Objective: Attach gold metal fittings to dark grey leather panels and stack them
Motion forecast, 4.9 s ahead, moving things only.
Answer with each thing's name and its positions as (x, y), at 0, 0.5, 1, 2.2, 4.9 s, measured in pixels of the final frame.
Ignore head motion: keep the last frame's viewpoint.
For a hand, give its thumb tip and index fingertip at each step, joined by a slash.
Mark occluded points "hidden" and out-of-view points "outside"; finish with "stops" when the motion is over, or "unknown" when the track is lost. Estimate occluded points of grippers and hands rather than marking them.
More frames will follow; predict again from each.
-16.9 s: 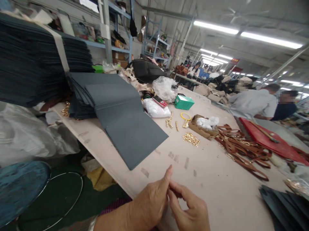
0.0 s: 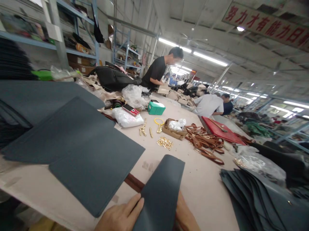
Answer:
dark grey leather panel: (162, 192) hidden hidden (152, 197) (253, 199)
right hand: (160, 182)/(161, 190) (171, 149)/(169, 152) (181, 147)/(181, 149) (143, 199)/(141, 204) unknown

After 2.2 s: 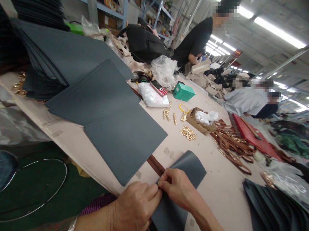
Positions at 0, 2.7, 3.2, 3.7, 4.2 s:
dark grey leather panel: (179, 189) outside hidden hidden hidden
dark grey leather panel: (127, 140) (127, 140) (127, 140) (134, 165) (139, 202)
handful of gold metal fittings: hidden (159, 199) (124, 199) hidden hidden
left hand: (149, 211)/(161, 196) (164, 202)/(167, 170) (135, 201)/(138, 166) (105, 208)/(110, 214) (122, 224)/outside

